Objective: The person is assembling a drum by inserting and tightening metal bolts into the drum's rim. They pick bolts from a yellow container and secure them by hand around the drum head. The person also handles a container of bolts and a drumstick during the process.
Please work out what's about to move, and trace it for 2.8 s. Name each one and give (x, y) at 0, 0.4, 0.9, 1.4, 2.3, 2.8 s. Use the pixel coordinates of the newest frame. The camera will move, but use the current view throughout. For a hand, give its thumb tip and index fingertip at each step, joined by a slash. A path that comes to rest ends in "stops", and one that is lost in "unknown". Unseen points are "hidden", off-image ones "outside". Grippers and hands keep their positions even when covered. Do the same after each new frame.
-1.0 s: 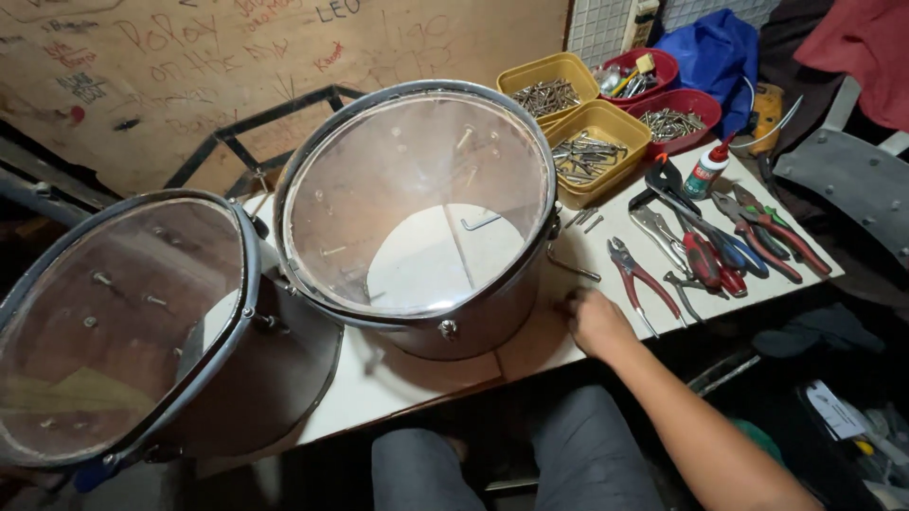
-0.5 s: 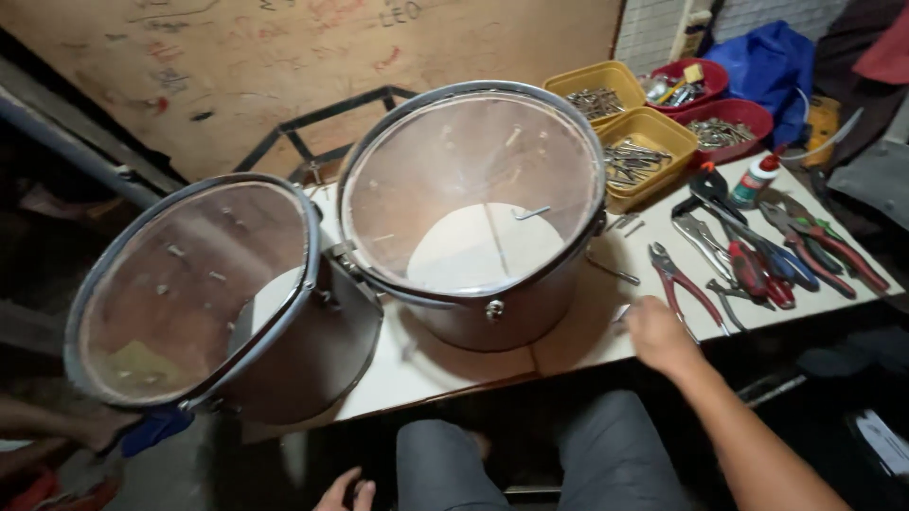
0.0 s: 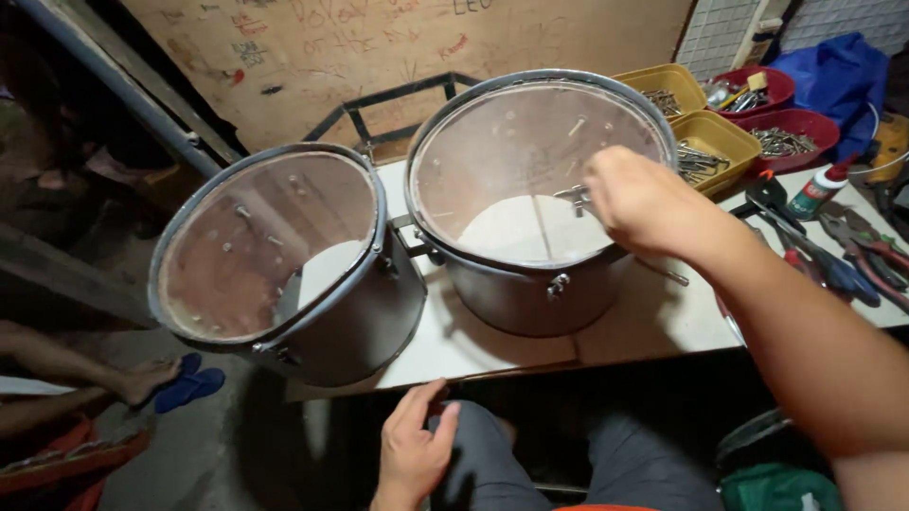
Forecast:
large drum with clear head: (537, 196) (537, 196) (536, 198) (534, 199) (523, 224) (521, 214)
small drum with clear head: (291, 263) (291, 263) (270, 260) (268, 263) (249, 260) (284, 255)
T-shaped metal drum key: (575, 197) (552, 200) (552, 200) (552, 200) (552, 200) hidden
left hand: (453, 405)/(444, 382) (361, 400)/(354, 381) (426, 177)/(409, 167) (416, 162)/(415, 162) (424, 164)/(404, 160) (663, 160)/(665, 123)
right hand: (589, 179)/(604, 195) (648, 111)/(661, 93) (662, 135)/(662, 121) (666, 139)/(663, 126) (659, 179)/(671, 167) (662, 177)/(678, 174)

